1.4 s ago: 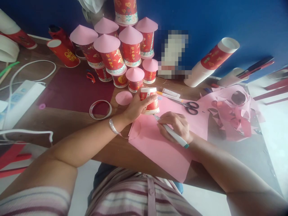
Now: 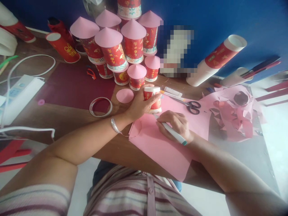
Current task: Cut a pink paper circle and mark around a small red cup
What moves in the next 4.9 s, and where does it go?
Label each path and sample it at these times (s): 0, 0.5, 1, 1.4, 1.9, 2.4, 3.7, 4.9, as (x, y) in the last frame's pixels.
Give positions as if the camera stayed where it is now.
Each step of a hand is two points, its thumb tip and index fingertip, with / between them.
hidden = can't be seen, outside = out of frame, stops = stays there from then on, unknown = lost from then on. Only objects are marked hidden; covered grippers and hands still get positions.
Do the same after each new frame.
white marker with teal end: (172, 132) (171, 131) (171, 131) (172, 131) (173, 129) (174, 129) (179, 130) (174, 127)
left hand: (160, 93)/(154, 85) (161, 93)/(154, 86) (161, 93)/(154, 86) (161, 93)/(154, 85) (160, 93)/(154, 86) (160, 94)/(154, 87) (155, 89)/(156, 86) (158, 90)/(155, 88)
right hand: (158, 120)/(158, 124) (157, 120)/(157, 122) (157, 119)/(157, 122) (159, 117)/(159, 122) (160, 117)/(160, 121) (161, 115)/(161, 120) (164, 117)/(161, 120) (160, 115)/(161, 118)

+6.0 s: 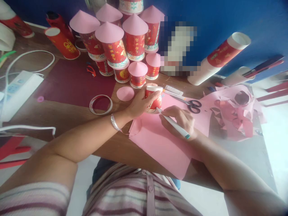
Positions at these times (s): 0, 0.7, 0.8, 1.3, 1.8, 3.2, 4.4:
white marker with teal end: (175, 125) (175, 124) (176, 124) (183, 127) (182, 125) (174, 126) (172, 125)

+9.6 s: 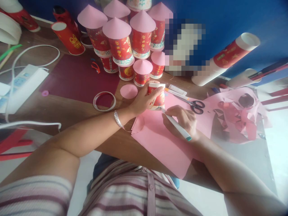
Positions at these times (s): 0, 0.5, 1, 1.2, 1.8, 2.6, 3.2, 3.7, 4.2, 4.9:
white marker with teal end: (177, 126) (175, 131) (175, 130) (174, 129) (174, 128) (180, 128) (175, 132) (179, 129) (180, 125) (180, 123)
right hand: (165, 113)/(166, 117) (162, 117)/(163, 121) (161, 116)/(162, 119) (161, 116)/(161, 119) (162, 115)/(162, 117) (165, 114)/(166, 117) (160, 119)/(162, 122) (164, 115)/(165, 118) (164, 113)/(165, 115) (165, 111)/(166, 114)

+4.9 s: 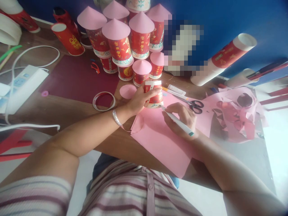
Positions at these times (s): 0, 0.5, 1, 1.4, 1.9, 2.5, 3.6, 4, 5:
white marker with teal end: (179, 122) (180, 122) (176, 130) (176, 128) (175, 127) (174, 126) (174, 129) (173, 129) (171, 128)
right hand: (164, 111)/(165, 113) (165, 111)/(166, 114) (162, 116)/(163, 120) (162, 116)/(163, 118) (162, 114)/(163, 117) (161, 114)/(162, 116) (161, 116)/(161, 120) (160, 117)/(160, 119) (160, 116)/(159, 118)

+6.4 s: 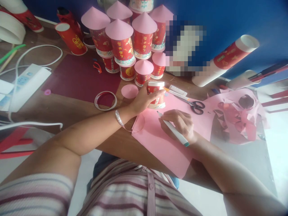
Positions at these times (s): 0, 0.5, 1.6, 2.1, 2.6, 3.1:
left hand: (165, 89)/(161, 86) (165, 89)/(160, 87) (169, 92)/(159, 85) (169, 92)/(160, 86) (171, 92)/(160, 86) (170, 94)/(160, 88)

